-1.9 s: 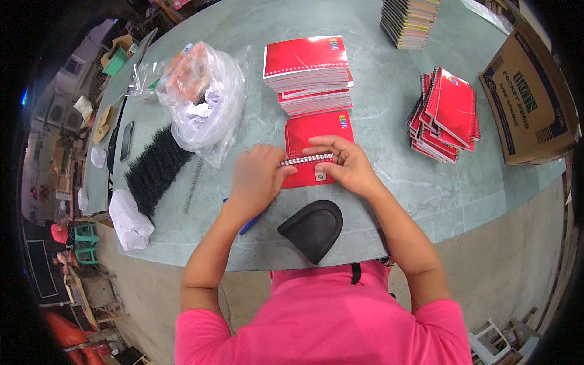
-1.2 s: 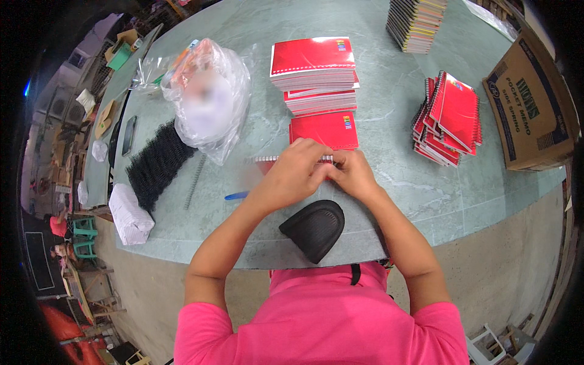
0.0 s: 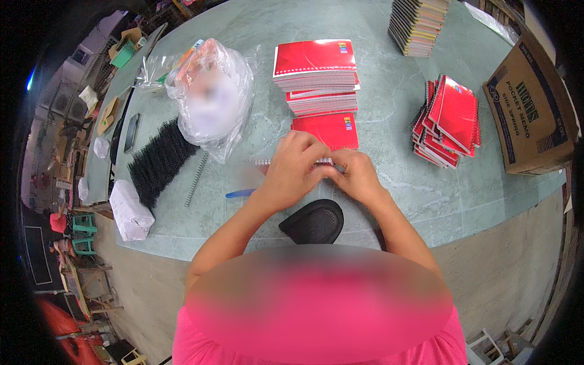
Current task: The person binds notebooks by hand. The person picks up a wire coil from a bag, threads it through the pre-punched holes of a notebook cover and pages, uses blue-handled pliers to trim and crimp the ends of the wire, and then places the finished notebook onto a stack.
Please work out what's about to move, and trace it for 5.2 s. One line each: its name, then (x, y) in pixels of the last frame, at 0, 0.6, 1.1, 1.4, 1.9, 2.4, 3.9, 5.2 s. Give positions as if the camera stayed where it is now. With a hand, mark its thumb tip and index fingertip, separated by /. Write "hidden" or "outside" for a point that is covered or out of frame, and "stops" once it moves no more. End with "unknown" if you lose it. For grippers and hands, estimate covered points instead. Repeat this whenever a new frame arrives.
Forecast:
red pocket notebook: (297, 168) (272, 165) (290, 165) (285, 160) (287, 159) (294, 158) (336, 174) (463, 107)
blue-handled pliers: (246, 196) (259, 206) (233, 199) (248, 184) (253, 180) (252, 188) (232, 182) (232, 182)
black wire coil: (196, 180) (196, 180) (196, 180) (196, 180) (196, 180) (196, 180) hidden (204, 189)
left hand: (326, 168)/(320, 156) (271, 219)/(270, 189) (240, 213)/(242, 194) (257, 195)/(266, 183) (263, 190)/(269, 180) (266, 188)/(273, 191) (215, 97)/(200, 83) (204, 202)/(197, 198)
right hand: (324, 170)/(326, 160) (289, 197)/(280, 172) (319, 176)/(310, 165) (286, 161)/(286, 153) (272, 157)/(257, 149) (279, 158)/(281, 148) (350, 188)/(347, 175) (329, 160)/(324, 139)

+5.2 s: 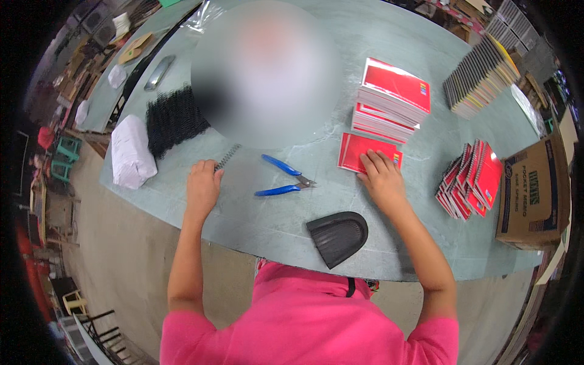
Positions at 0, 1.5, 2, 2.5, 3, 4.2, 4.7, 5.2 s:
red pocket notebook: (369, 154) (359, 175) (359, 184) (364, 178) (367, 181) (373, 176) (372, 172) (371, 170)
black rounded rubber pad: (338, 237) (338, 237) (338, 237) (338, 237) (325, 173) (341, 185) (356, 189) (339, 231)
black wire coil: (224, 160) (312, 168) (314, 169) (319, 167) hidden (360, 156) (379, 161) (368, 164)
left hand: (219, 173)/(213, 166) (318, 171)/(315, 160) (312, 179)/(309, 162) (316, 177)/(312, 169) (314, 178)/(319, 151) (324, 166)/(335, 148) (344, 176)/(358, 159) (345, 216)/(354, 202)
right hand: (361, 175)/(364, 155) (344, 176)/(340, 165) (326, 177)/(329, 163) (331, 175)/(335, 164) (365, 183)/(366, 176) (357, 182)/(356, 170) (353, 183)/(352, 166) (356, 178)/(354, 163)

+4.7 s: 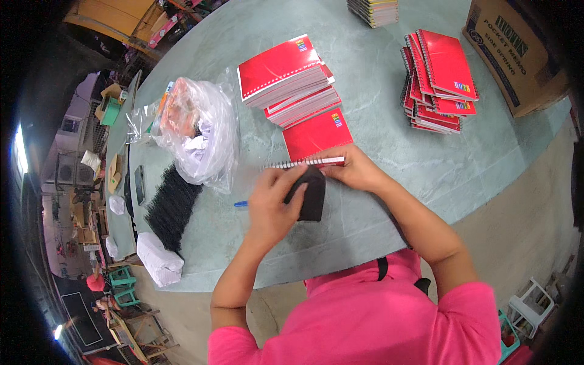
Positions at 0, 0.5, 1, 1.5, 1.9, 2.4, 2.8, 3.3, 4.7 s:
red pocket notebook: (312, 166) (308, 166) (306, 176) (295, 180) (294, 182) (296, 178) (305, 173) (305, 170) (314, 181)
blue-handled pliers: (246, 205) (246, 205) (246, 205) (246, 205) (246, 205) (269, 213) (243, 217) (269, 200) (213, 159)
black rounded rubber pad: (306, 193) (327, 232) stops
black wire coil: (292, 163) (302, 162) (305, 171) (291, 176) (291, 180) (286, 175) (272, 173) (272, 170) (289, 182)
left hand: (294, 185)/(292, 163) (328, 214)/(328, 196) (300, 187)/(290, 173) (328, 174)/(328, 160) (324, 175)/(325, 165) (276, 231)/(275, 205) (252, 222)/(239, 198) (269, 206)/(275, 193) (231, 164)/(231, 161)
right hand: (319, 177)/(307, 164) (315, 172)/(306, 160) (316, 179)/(308, 171) (320, 177)/(315, 171) (322, 179)/(321, 175) (309, 177)/(303, 164) (274, 179)/(270, 171) (272, 177)/(260, 169) (285, 190)/(284, 181)

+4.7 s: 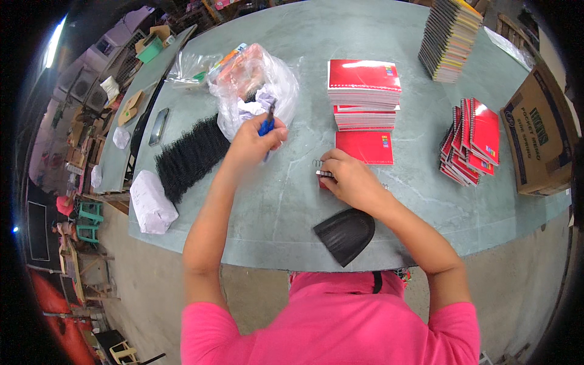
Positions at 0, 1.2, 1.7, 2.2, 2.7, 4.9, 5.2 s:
red pocket notebook: (349, 183) (491, 101) (487, 127) (481, 127) stops
red pocket notebook: (365, 147) (365, 147) (365, 147) (365, 147) (360, 143) (355, 170) (355, 171)
blue-handled pliers: (266, 127) (296, 177) (297, 178) (281, 161) (295, 157) stops
black wire coil: (330, 175) (494, 95) (474, 119) hidden hidden hidden hidden
left hand: (288, 138)/(286, 135) (298, 180)/(296, 163) (300, 182)/(297, 164) (318, 166)/(316, 152) (339, 161)/(344, 153) (196, 170)/(191, 175) (171, 165)/(165, 167)
right hand: (325, 181)/(326, 173) (499, 115)/(499, 103) (496, 125)/(496, 115) (419, 139)/(417, 125) (365, 163)/(365, 152) (348, 173)/(350, 167) (349, 173)/(351, 166)

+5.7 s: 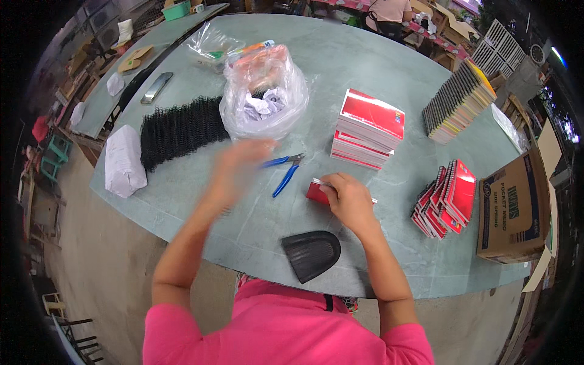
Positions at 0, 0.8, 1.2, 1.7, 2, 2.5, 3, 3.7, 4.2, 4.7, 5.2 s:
black rounded rubber pad: (311, 255) (311, 255) (311, 255) (311, 255) (311, 255) (311, 255) (311, 255) (315, 194) (324, 195) (336, 208) (341, 197)
black wire coil: (235, 187) (305, 188) (302, 189) (304, 191) (298, 190) (299, 184) (305, 178) hidden hidden (347, 185) (358, 191)
left hand: (254, 153)/(263, 145) (314, 191)/(311, 186) (310, 195)/(305, 186) (300, 198)/(295, 190) (305, 198)/(298, 187) (303, 183)/(302, 178) (299, 185)/(299, 176) (305, 191)/(317, 172) (318, 190)/(331, 171) (333, 199)/(351, 185) (334, 183)/(348, 164)
right hand: (326, 189)/(327, 183) (331, 195)/(326, 187) (317, 195)/(321, 191) (310, 196)/(315, 188) (316, 197)/(317, 190) (315, 188)/(317, 182) (316, 187)/(319, 175) (354, 197)/(356, 193) (353, 198)/(354, 193) (352, 198)/(354, 192) (342, 202)/(343, 192)

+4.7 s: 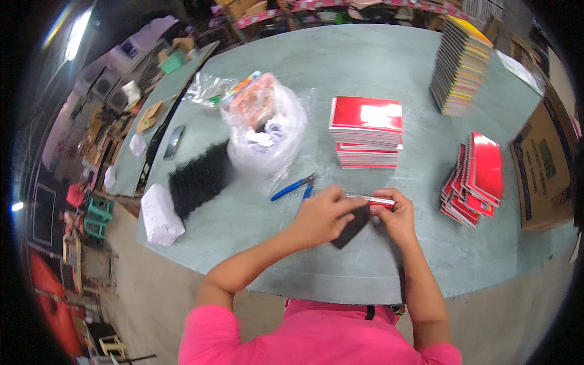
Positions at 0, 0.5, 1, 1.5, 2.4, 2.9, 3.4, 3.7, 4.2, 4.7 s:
red pocket notebook: (366, 203) (359, 206) (358, 202) (358, 204) (355, 199) (351, 199) (364, 200) (364, 199) (356, 213) (355, 208)
blue-handled pliers: (298, 187) (298, 187) (298, 187) (298, 187) (298, 187) (291, 200) (286, 207) (316, 212) (315, 207) (321, 208)
black rounded rubber pad: (349, 224) (348, 213) (356, 223) (347, 249) stops
left hand: (346, 214)/(359, 196) (339, 200)/(346, 177) (351, 209)/(359, 190) (355, 202)/(360, 188) (352, 188)/(350, 171) (290, 213)/(283, 193) (294, 214)/(292, 201) (318, 225)/(322, 212) (320, 215)/(313, 209) (323, 217)/(319, 211)
right hand: (370, 206)/(371, 198) (362, 211)/(361, 201) (362, 208)/(358, 198) (365, 205)/(363, 199) (369, 201)/(369, 190) (366, 206)/(367, 193) (342, 202)/(347, 194) (337, 193)/(330, 180) (339, 197)/(336, 187) (343, 194)/(346, 188)

